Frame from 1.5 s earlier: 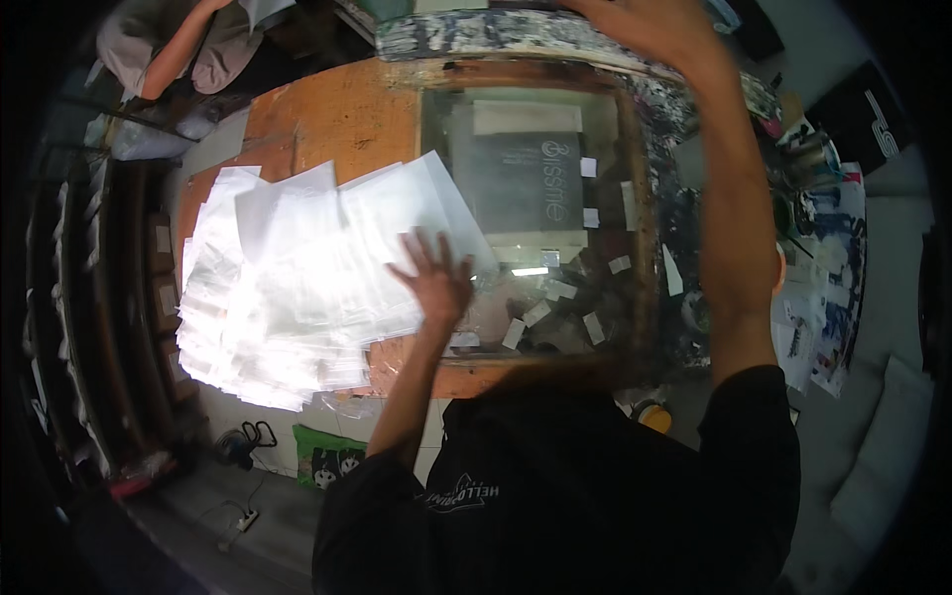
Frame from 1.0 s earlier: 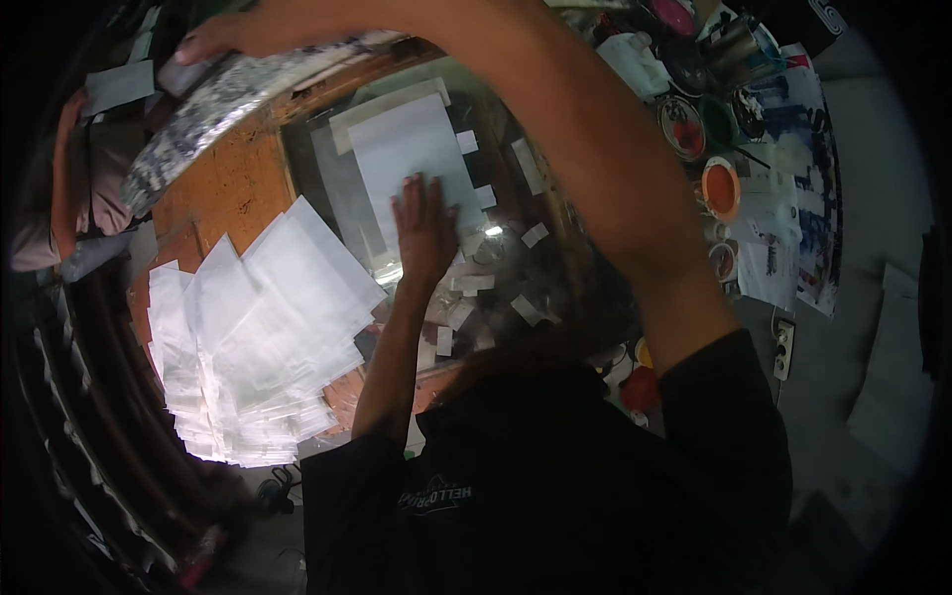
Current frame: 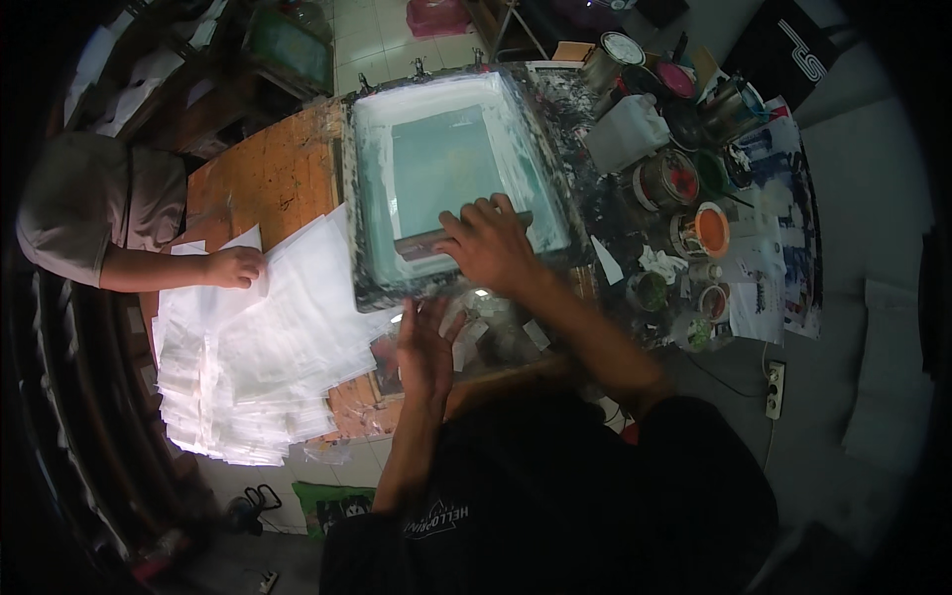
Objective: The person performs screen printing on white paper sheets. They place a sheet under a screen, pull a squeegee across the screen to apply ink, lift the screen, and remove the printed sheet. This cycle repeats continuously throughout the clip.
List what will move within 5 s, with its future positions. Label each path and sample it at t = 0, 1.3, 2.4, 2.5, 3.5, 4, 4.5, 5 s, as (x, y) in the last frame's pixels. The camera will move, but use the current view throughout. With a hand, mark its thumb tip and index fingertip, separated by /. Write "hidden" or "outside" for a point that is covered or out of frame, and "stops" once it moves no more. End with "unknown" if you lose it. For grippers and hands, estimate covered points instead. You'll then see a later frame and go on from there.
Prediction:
screen printing frame: (454, 178) (445, 182) (402, 52) (401, 49) (415, 59) (438, 67) (446, 186) (446, 186)
squeegee: (463, 234) (454, 216) hidden hidden (376, 12) (390, 19) (448, 168) (441, 142)
white sheet: hidden hidden (351, 189) (323, 198) (229, 54) stops
left hand: (405, 300)/(415, 285) (414, 302)/(430, 303) (300, 209)/(301, 209) (270, 223)/(270, 224) (468, 248)/(450, 223) (476, 257)/(459, 232) (411, 303)/(420, 299) (423, 310)/(436, 307)
right hand: (444, 247)/(441, 215) (456, 226)/(432, 197) (374, 7)/outside (370, 4)/outside outside/(425, 14) (383, 13)/(413, 16) (452, 178)/(439, 161) (446, 150)/(433, 145)

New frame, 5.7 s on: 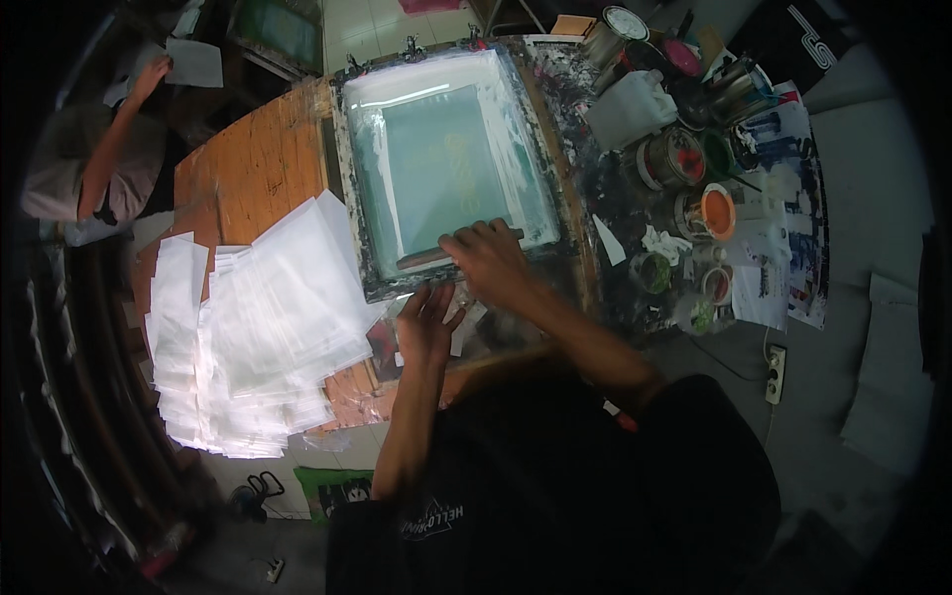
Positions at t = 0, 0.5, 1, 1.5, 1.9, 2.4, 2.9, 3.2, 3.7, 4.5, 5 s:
screen printing frame: (446, 167) (410, 111) (402, 59) (412, 49) (400, 71) (404, 76) (452, 153) (442, 162) (442, 162) (448, 154) (408, 63)
squeegee: (461, 250) (376, 69) (358, 13) (366, 8) (350, 22) (369, 29) (453, 211) (456, 222) (446, 197) (467, 233) (377, 18)
white sheet: hidden (443, 179) (381, 165) (170, 51) stops
white sheet: hidden hidden hidden (348, 239) (456, 162) (468, 172) hidden hidden hidden hidden (442, 179)
left hand: (420, 290)/(429, 283) (372, 149)/(365, 140) (312, 182)/(313, 178) (414, 266)/(387, 244) (467, 219)/(449, 192) (469, 241)/(454, 215) (398, 281)/(406, 258) (415, 281)/(426, 283) (416, 278)/(424, 283) (408, 286)/(420, 284) (368, 138)/(368, 135)
right hand: (461, 262)/(450, 242) (364, 83)/(411, 49) (348, 8)/(415, 8) (350, 6)/outside (370, 2)/(408, 17) (390, 4)/(415, 22) (424, 222)/(428, 185) (462, 232)/(436, 200) (450, 200)/(423, 174) (459, 246)/(433, 211) (361, 18)/outside

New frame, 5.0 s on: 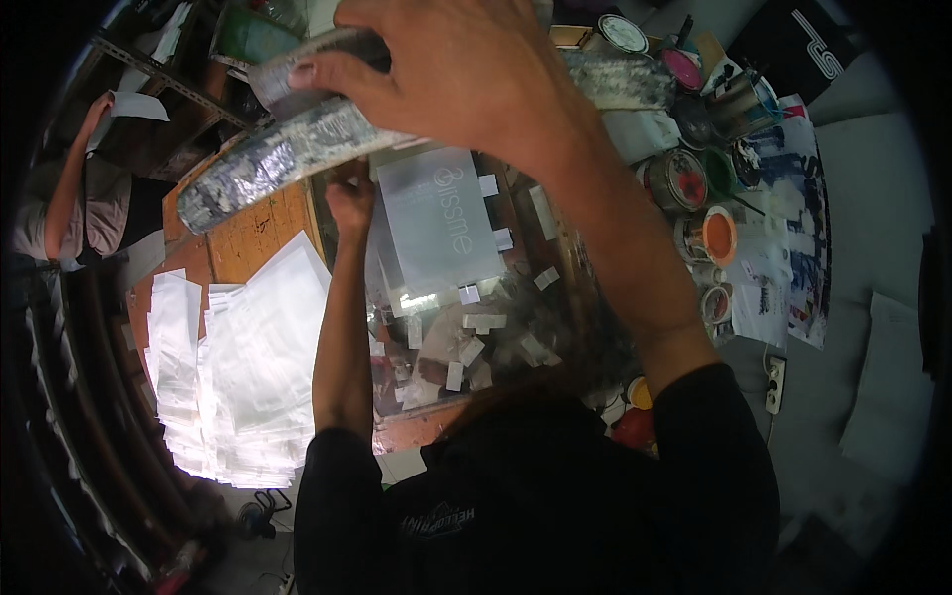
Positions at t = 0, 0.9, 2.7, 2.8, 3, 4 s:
screen printing frame: (394, 119) (363, 56) (439, 201) (439, 201) (439, 201) (435, 153)
squeegee: (357, 62) hidden (427, 125) (424, 131) (431, 152) (427, 201)
white sheet: (439, 220) (148, 180) stops
white sheet: hidden (339, 275) hidden hidden hidden (232, 289)
left hand: (362, 169)/(362, 164) (398, 299)/(375, 275) (415, 330)/(429, 324) (416, 333)/(430, 325) (417, 335)/(431, 325) (354, 283)/(363, 253)
right hand: (337, 68)/(378, 29) (363, 1)/outside (427, 130)/(420, 124) (425, 136)/(419, 131) (433, 155)/(424, 151) (376, 224)/(417, 173)

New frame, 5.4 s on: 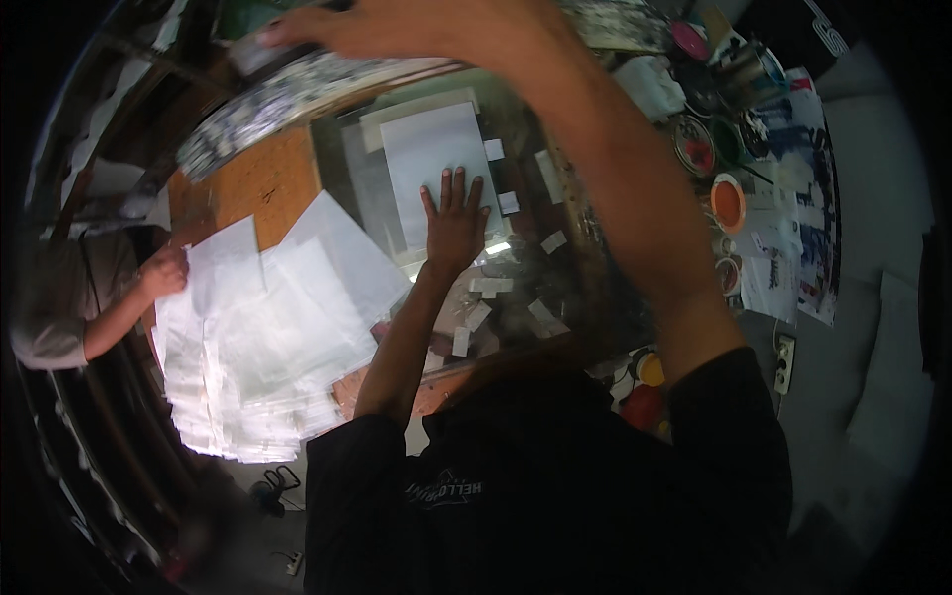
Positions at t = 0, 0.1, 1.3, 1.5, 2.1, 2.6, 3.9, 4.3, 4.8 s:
screen printing frame: (387, 67) (374, 66) (440, 161) (440, 161) (440, 161) (440, 161) (399, 1) (389, 31) (373, 41)
squeegee: (305, 33) (297, 29) (450, 222) (455, 230) (429, 131) (454, 220) hidden hidden outside
white sheet: (440, 176) (441, 171) hidden hidden hidden hidden (228, 252) (131, 193) (131, 193)
white sheet: hidden hidden hidden hidden hidden hidden (296, 273) (395, 198) (483, 160)
left hand: (485, 209)/(478, 179) (487, 209)/(478, 178) (415, 286)/(423, 280) (413, 284)/(425, 281) (411, 288)/(425, 282) (409, 288)/(426, 285) (226, 279)/(203, 289) (460, 225)/(442, 195) (468, 238)/(450, 210)
right hand: (304, 18)/(376, 13) (302, 4)/(361, 8) (451, 230)/(432, 198) (456, 240)/(430, 205) (431, 140)/(406, 113) (455, 224)/(426, 195) outside outside outside

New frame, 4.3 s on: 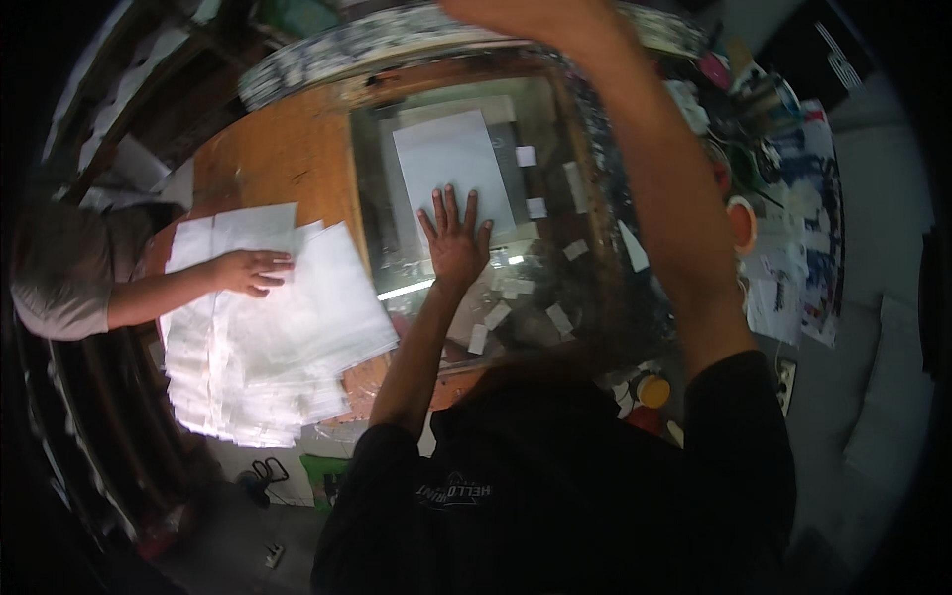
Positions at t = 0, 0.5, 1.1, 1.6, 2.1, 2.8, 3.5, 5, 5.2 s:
screen printing frame: (454, 30) (442, 36) (489, 146) (471, 166) (471, 166) (494, 140) (440, 41) (426, 59) (447, 54)
squeegee: hidden outside (494, 194) (460, 93) (482, 208) (498, 195) hidden (398, 17) (401, 10)
white sheet: (452, 178) (535, 156) hidden hidden hidden hidden (421, 170) (252, 180) (252, 180)
left hand: (487, 226)/(473, 195) (494, 240)/(479, 211) (430, 281)/(418, 249) (438, 285)/(452, 286) (439, 289)/(452, 281) (407, 255)/(420, 247) (343, 181)/(344, 183) (489, 243)/(481, 212) (490, 241)/(483, 208)
right hand: outside outside (468, 202)/(472, 161) (464, 101)/(448, 92) (483, 219)/(469, 209) (443, 211)/(474, 162) outside/(466, 9) outside/(450, 1) outside

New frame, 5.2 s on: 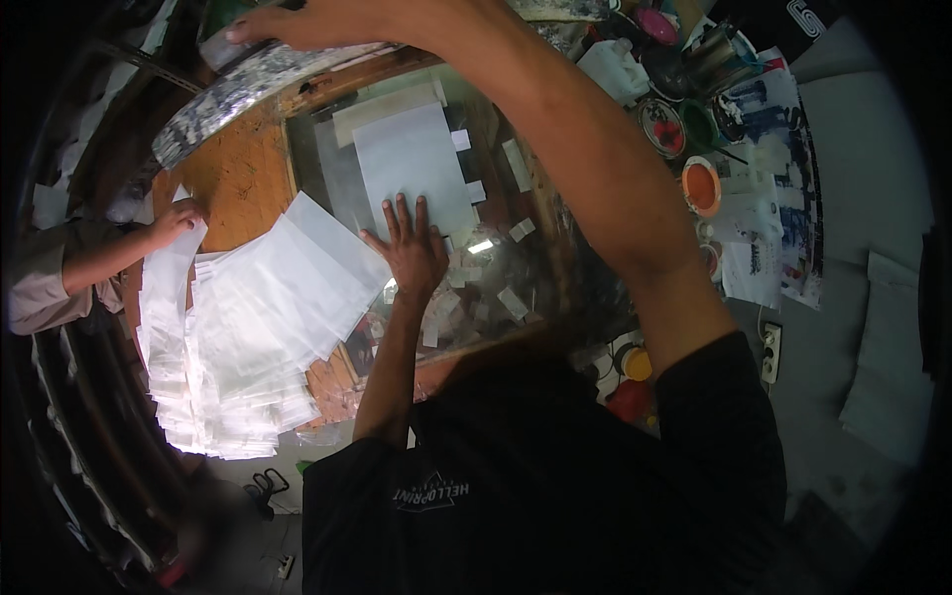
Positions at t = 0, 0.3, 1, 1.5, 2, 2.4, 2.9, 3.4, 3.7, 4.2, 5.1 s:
screen printing frame: (350, 52) (402, 113) (412, 153) (412, 153) (399, 147) (346, 70) (332, 16) (337, 31) (330, 46) (341, 46) (411, 157)
squeegee: (275, 27) (381, 147) (421, 209) (396, 93) (422, 218) (301, 36) (288, 23) (277, 12) (271, 6) (276, 12) (399, 98)
white sheet: (414, 176) hidden hidden hidden hidden (404, 174) (320, 187) (207, 221) stops
white sheet: hidden hidden hidden hidden hidden hidden hidden (360, 201) (407, 163) (413, 173) hidden
left hand: (433, 230)/(422, 198) (387, 255)/(359, 223) (379, 273)/(400, 277) (378, 276)/(398, 280) (358, 281)/(373, 275) (323, 137)/(325, 132) (243, 206)/(243, 206) (418, 223)/(394, 195) (451, 199)/(437, 169) (440, 232)/(428, 205) (390, 287)/(405, 279)
right hand: (274, 13)/outside (320, 169)/(348, 127) (427, 213)/(398, 191) (400, 105)/(379, 82) (408, 239)/(385, 195) (283, 48)/(317, 6) outside outside outside outside (403, 100)/(387, 93)

